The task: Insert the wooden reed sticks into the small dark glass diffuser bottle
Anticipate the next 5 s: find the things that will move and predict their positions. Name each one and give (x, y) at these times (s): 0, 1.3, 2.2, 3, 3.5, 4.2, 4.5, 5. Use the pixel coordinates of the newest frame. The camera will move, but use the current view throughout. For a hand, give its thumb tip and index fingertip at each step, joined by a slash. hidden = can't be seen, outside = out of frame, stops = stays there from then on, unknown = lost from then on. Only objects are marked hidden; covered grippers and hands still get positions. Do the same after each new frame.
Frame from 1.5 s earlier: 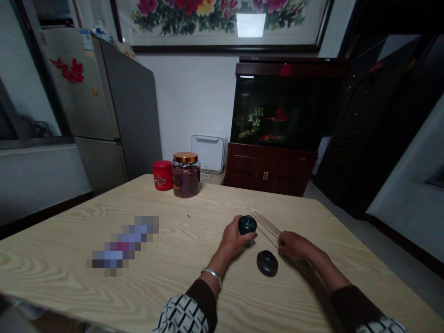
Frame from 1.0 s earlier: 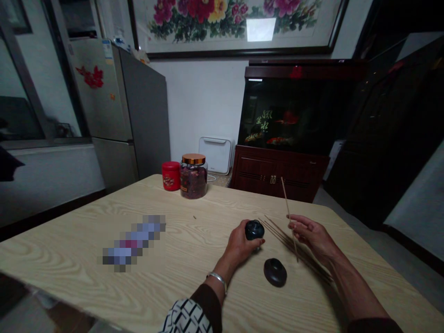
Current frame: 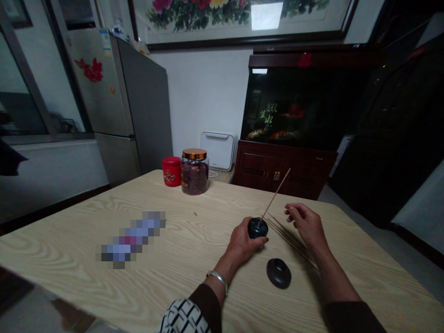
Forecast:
wooden reed stick: hidden (322, 205) (281, 198) stops
wooden reed stick: hidden hidden hidden hidden (288, 233) (318, 196) (301, 194) (276, 194)
right hand: (289, 207)/(286, 209) (324, 203)/(327, 202) (290, 206)/(286, 206) (291, 240)/(292, 244) (293, 234)/(295, 239) (303, 203)/(304, 200) (285, 206)/(284, 203) (292, 234)/(294, 237)

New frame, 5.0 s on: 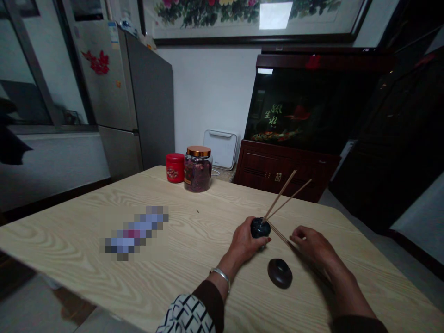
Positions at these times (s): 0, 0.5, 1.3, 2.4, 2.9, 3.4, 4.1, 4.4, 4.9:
wooden reed stick: hidden (284, 244) (322, 200) (283, 199) hidden hidden hidden hidden hidden
wooden reed stick: hidden hidden hidden (283, 243) (291, 231) (298, 218) (312, 201) (299, 199) (278, 200)
right hand: (293, 235)/(294, 238) (291, 247)/(292, 250) (304, 206)/(305, 209) (294, 248)/(292, 249) unknown

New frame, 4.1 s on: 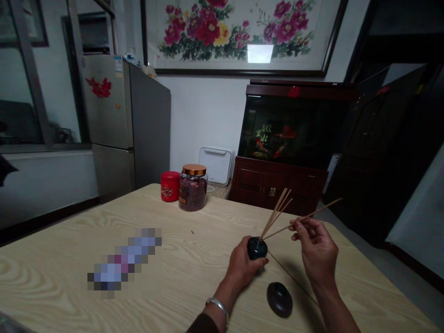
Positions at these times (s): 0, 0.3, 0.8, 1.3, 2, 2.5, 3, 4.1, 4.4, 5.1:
small dark glass diffuser bottle: (257, 249) (257, 249) (257, 249) (257, 249) (257, 249) (257, 249) (257, 249) (258, 249) (258, 245) (260, 237)
wooden reed stick: (303, 218) (292, 217) (273, 218) hidden hidden hidden hidden hidden hidden hidden
wooden reed stick: (293, 277) (293, 277) (293, 277) (287, 272) (311, 227) (297, 211) (278, 211) hidden hidden hidden
bunch of wooden reed sticks: hidden hidden hidden hidden hidden hidden hidden (268, 212) (269, 209) (272, 199)
left hand: (267, 261)/(257, 241) (267, 261)/(257, 241) (267, 261)/(257, 242) (266, 261)/(257, 242) (265, 263)/(257, 242) (265, 263)/(257, 244) (266, 263)/(257, 242) (264, 264)/(255, 238) (256, 266)/(245, 232) (251, 255)/(244, 233)
right hand: (297, 222)/(299, 221) (286, 223)/(287, 221) (280, 231)/(278, 232) (298, 277)/(294, 277) (304, 232)/(302, 227) (285, 220)/(285, 218) (271, 226)/(270, 224) (255, 257)/(256, 239) (257, 249)/(257, 237) (274, 247)/(275, 236)

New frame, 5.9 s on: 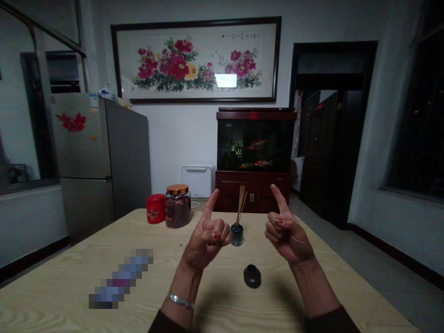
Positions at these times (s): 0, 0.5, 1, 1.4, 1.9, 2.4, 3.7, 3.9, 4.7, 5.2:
small dark glass diffuser bottle: (237, 235) (237, 235) (235, 228) (234, 242) (230, 249) stops
round dark lid: (252, 276) (252, 276) (252, 276) (252, 276) (252, 276) (250, 237) (231, 236) stops
bunch of wooden reed sticks: (241, 203) (241, 203) (241, 203) (265, 193) (264, 249) (273, 259) stops
left hand: (222, 232)/(218, 192) (230, 223)/(226, 216) (244, 232)/(236, 222) (240, 247)/(233, 237) (237, 259)/(230, 242) stops
right hand: (278, 221)/(273, 187) (258, 216)/(255, 212) (231, 216)/(233, 221) (254, 198)/(253, 208) (269, 255)/(271, 251) (239, 239)/(240, 230) (224, 243)/(221, 223) (225, 234)/(231, 219) (227, 241)/(229, 224) (224, 241)/(229, 236)

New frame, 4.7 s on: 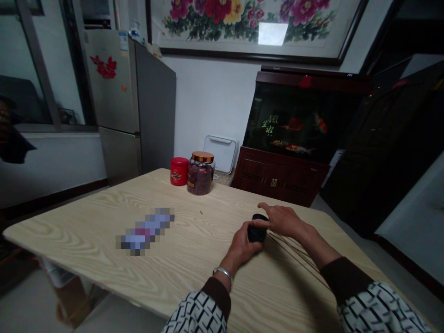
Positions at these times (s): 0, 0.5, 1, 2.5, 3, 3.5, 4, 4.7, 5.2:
small dark glass diffuser bottle: (257, 234) (255, 234) (255, 233) (272, 261) (272, 261) (272, 261) (264, 249) (258, 239) (258, 240)
round dark lid: (259, 219) (258, 220) (258, 219) (268, 233) (268, 233) (268, 233) (268, 233) (262, 225) (262, 227)
left hand: (262, 246)/(256, 226) (260, 245)/(256, 226) (256, 244)/(250, 217) (261, 252)/(250, 270) (232, 191)/(240, 245) (244, 207)/(247, 249) unknown
right hand: (256, 225)/(258, 206) (253, 224)/(258, 219) (253, 223)/(258, 217) (295, 255)/(291, 282) (409, 227)/(372, 276) (353, 230)/(334, 268) (276, 237)/(279, 228) (254, 227)/(261, 218) (259, 245)/(255, 218)

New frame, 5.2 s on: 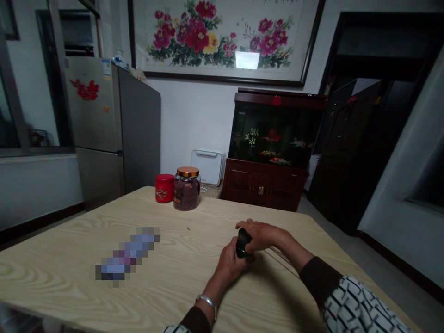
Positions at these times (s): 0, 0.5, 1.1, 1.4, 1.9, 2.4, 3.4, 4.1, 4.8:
round dark lid: (244, 235) (255, 221) (261, 272) stops
wooden reed stick: hidden hidden hidden (281, 261) (284, 210) (265, 207) (257, 213) stops
wooden reed stick: hidden hidden hidden hidden hidden hidden (272, 257) (285, 214) (250, 211)
right hand: (242, 253)/(238, 227) (251, 234)/(251, 219) (281, 256)/(280, 253) (286, 258)/(285, 260) (281, 212)/(281, 213) (260, 212)/(261, 214) (278, 256)/(277, 260) (284, 214)/(286, 213) (265, 220)/(263, 220)

